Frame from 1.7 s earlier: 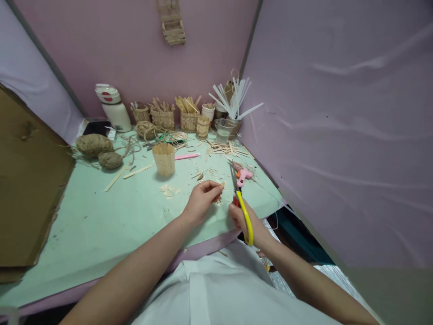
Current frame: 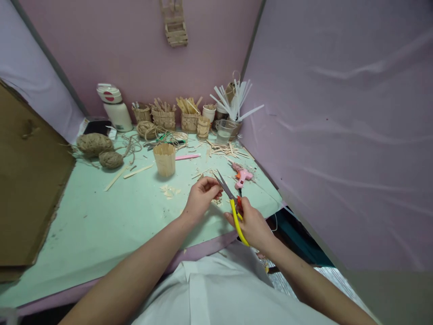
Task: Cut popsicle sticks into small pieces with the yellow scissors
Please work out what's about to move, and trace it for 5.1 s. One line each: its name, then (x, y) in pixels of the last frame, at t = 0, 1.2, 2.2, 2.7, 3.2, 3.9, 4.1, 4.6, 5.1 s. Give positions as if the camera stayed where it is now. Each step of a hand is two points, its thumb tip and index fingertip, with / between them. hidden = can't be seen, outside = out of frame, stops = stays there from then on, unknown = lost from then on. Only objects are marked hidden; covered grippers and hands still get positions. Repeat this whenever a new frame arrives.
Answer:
yellow-handled scissors: (233, 204) (232, 204) (241, 177) (223, 190) (193, 215) (185, 215) (184, 214) (186, 212) (187, 208)
small popsicle stick piece: (221, 186) (222, 187) (223, 188) (199, 189) (173, 194) (168, 198) (167, 198) stops
left hand: (220, 186)/(220, 185) (222, 188)/(223, 186) (225, 190)/(220, 187) (201, 190)/(199, 194) (174, 195)/(171, 203) (169, 198)/(165, 206) stops
right hand: (227, 213)/(237, 211) (228, 211)/(238, 212) (225, 188)/(234, 186) (211, 198)/(220, 204) (180, 224)/(199, 228) (173, 221)/(193, 234) (173, 220)/(193, 235) (174, 222)/(193, 234) (176, 214)/(195, 230)

